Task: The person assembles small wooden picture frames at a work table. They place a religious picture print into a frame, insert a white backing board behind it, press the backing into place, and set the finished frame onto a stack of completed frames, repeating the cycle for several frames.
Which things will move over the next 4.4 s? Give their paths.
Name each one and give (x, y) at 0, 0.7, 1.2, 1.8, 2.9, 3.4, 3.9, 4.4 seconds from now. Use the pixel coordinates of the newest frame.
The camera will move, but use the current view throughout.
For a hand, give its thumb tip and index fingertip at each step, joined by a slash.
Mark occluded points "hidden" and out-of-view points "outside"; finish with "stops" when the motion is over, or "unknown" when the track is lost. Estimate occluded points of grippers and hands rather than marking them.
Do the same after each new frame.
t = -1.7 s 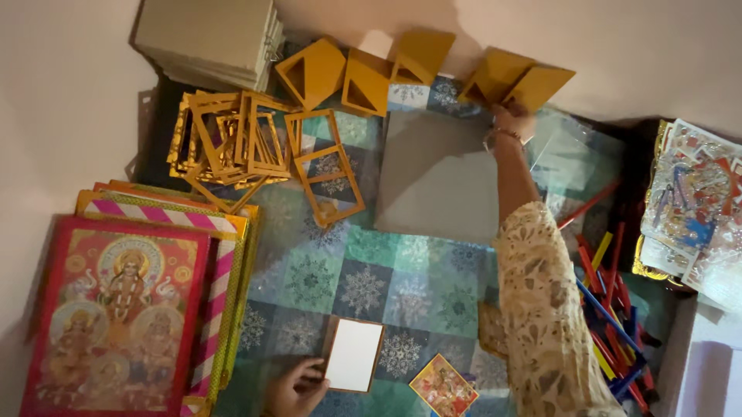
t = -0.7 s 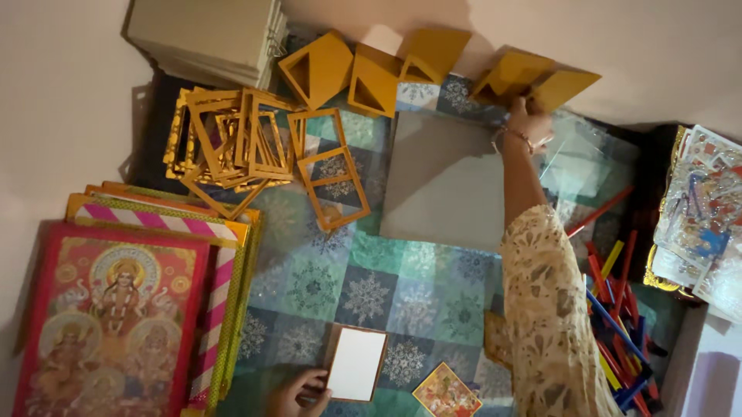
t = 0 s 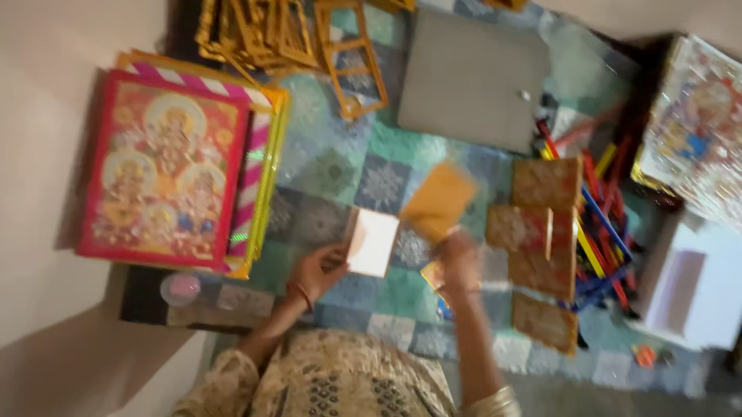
ochre frame backing with stand: (439, 202) (379, 222) (377, 228) (376, 224) (373, 218) (372, 217) stops
small gold picture frame: (370, 242) (375, 221) (376, 223) (375, 223) (373, 219) (372, 218) stops
left hand: (348, 266)/(343, 248) (349, 246)/(351, 223) (350, 245)/(350, 224) (349, 243)/(352, 221) (354, 242)/(352, 225) (357, 243)/(350, 223) (349, 239)/(348, 225) (343, 229)/(343, 221)
right hand: (443, 237)/(442, 235) (401, 235)/(395, 235) (378, 266)/(391, 240) (379, 258)/(382, 236) (384, 247)/(384, 241) (373, 249)/(376, 241) (375, 249)/(375, 241) (376, 244)/(370, 237)

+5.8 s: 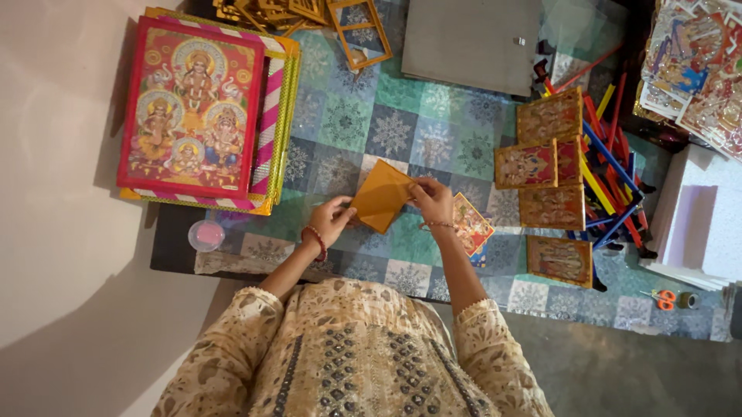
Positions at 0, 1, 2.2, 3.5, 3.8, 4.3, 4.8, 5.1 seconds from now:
ochre frame backing with stand: (381, 196) (384, 203) (378, 213) (372, 206) (373, 205) (372, 205) (375, 204) (384, 205)
small gold picture frame: (381, 197) (382, 204) (375, 214) (370, 208) (371, 207) (371, 206) (381, 205) (393, 206)
left hand: (355, 209)/(354, 202) (357, 211)/(357, 202) (364, 198)/(360, 196) (354, 247)/(353, 244) (354, 249)/(354, 244) (353, 244)/(351, 242) (365, 236)/(362, 197) (373, 232)/(365, 189)
right hand: (413, 183)/(410, 179) (395, 172)/(397, 170) (381, 188)/(378, 186) (372, 247)/(367, 239) (378, 244)/(375, 237) (405, 232)/(394, 219) (405, 215)/(413, 192) (424, 212)/(438, 186)

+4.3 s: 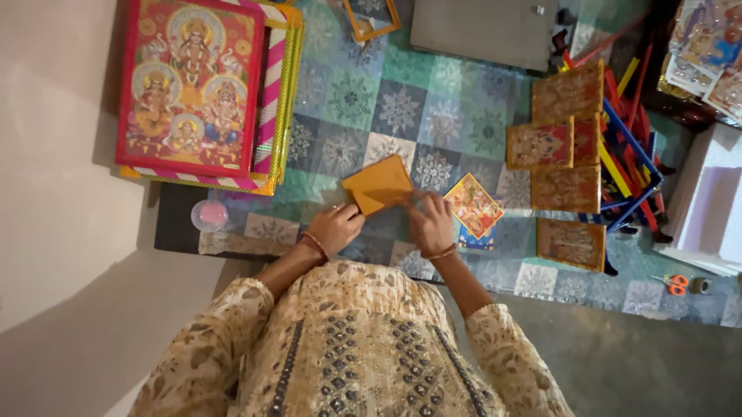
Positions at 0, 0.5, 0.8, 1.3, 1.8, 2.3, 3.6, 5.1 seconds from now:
small gold picture frame: (378, 186) (388, 186) (401, 187) (531, 193) (546, 195) stops
white-backed deity print: hidden hidden hidden (531, 193) (545, 195) stops
left hand: (359, 226)/(357, 223) (371, 217)/(368, 177) (379, 213)/(371, 169) (381, 188)/(384, 182) (361, 187)/(364, 182) (369, 129)/(365, 114) (376, 259)/(378, 229) (381, 232)/(387, 213)
right hand: (412, 214)/(400, 200) (411, 197)/(420, 173) (432, 193)/(446, 167) (518, 217)/(541, 211) (530, 210)/(549, 213) (480, 230)/(502, 229) (562, 50)/(631, 11) (507, 163)/(506, 163)

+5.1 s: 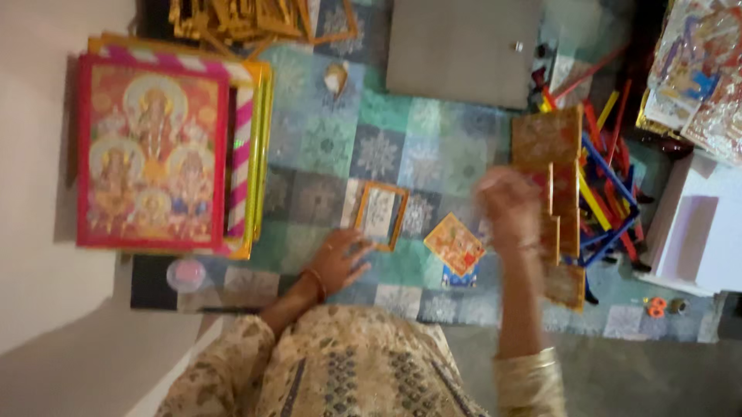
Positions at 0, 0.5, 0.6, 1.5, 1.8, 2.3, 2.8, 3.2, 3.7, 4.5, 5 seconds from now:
small gold picture frame: (380, 215) (383, 203) (383, 202) (384, 200) (383, 197) (380, 194) (377, 193) (365, 194) (366, 194) (370, 203) (370, 203)
clear plastic pane: hidden (385, 197) (385, 196) (386, 196) (384, 194) (380, 192) (378, 192) (365, 194) (366, 195) (369, 195) hidden
red and yellow deity print with white back: (454, 244) (454, 244) (454, 244) (454, 244) (454, 244) (454, 244) (454, 244) (454, 244) (451, 239) (389, 248) (371, 212)
left hand: (365, 263)/(370, 244) (354, 218)/(349, 201) (355, 217)/(352, 201) (358, 213)/(359, 203) (360, 210)/(359, 198) (363, 211)/(358, 191) (362, 214)/(357, 191) (346, 216)/(338, 200) (344, 217)/(336, 207) outside unknown
right hand: (489, 193)/(488, 192) (404, 214)/(407, 205) (404, 211)/(407, 202) (404, 209)/(409, 195) (400, 209)/(406, 196) (400, 209)/(411, 195) (388, 218)/(394, 210) (379, 226)/(387, 214) (449, 237)/(467, 209) (414, 240)/(414, 226) (395, 210)/(399, 199)

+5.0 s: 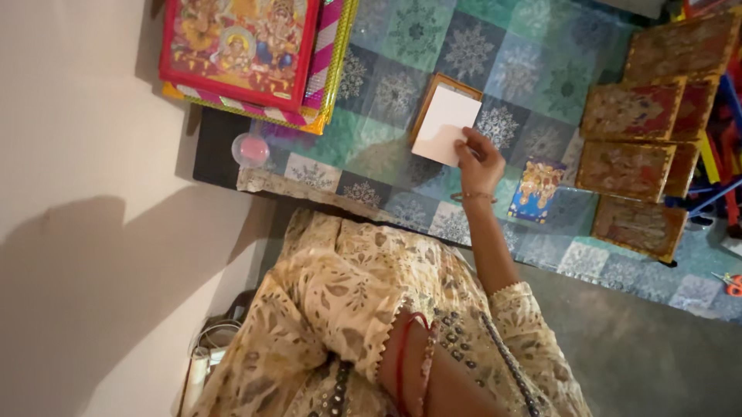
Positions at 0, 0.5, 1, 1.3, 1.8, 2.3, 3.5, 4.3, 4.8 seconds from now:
red and yellow deity print with white back: (446, 125) (446, 119) (445, 116) (445, 112) (448, 107) (465, 82) (465, 82) (465, 82) hidden
ochre frame backing with stand: hidden hidden hidden hidden hidden hidden (418, 122) (442, 117) (439, 108)
right hand: (460, 141)/(467, 130) (457, 135)/(469, 131) (457, 139)/(464, 139) (458, 131)/(468, 134) (450, 137)/(471, 132) (485, 123)/(497, 117) (425, 156)/(445, 123) (442, 148)/(454, 121) (439, 144)/(444, 117)

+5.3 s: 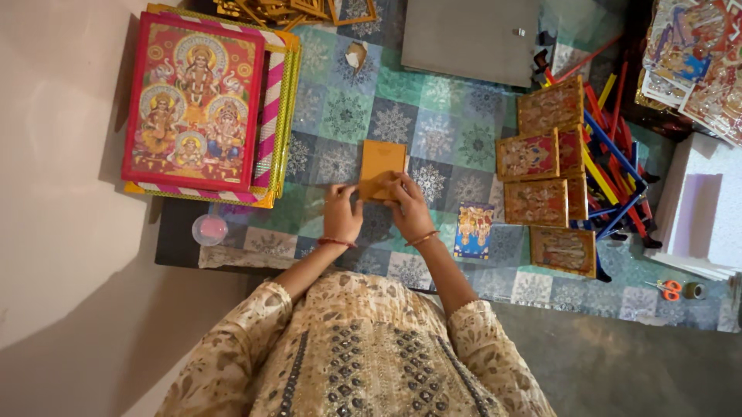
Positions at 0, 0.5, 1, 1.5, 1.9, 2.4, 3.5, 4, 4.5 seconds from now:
small gold picture frame: (385, 173) (383, 172) (383, 176) (378, 177) (381, 179) (385, 176) (408, 175) (409, 180) (469, 134)
red and yellow deity print with white back: hidden hidden hidden hidden hidden hidden (408, 175) (409, 180) (470, 134)
left hand: (360, 200)/(356, 185) (363, 192)/(359, 179) (364, 193)/(360, 181) (370, 202)/(359, 185) (368, 204)/(358, 185) (357, 197)/(356, 186) (361, 177)/(364, 169) (364, 173)/(369, 171) (352, 178)/(356, 166)
right hand: (389, 203)/(385, 183) (391, 199)/(404, 178) (398, 199)/(400, 191) (382, 206)/(395, 192) (385, 207)/(391, 195) (392, 207)/(392, 193) (443, 188)/(433, 182) (444, 190)/(433, 187) (503, 150)/(499, 144)

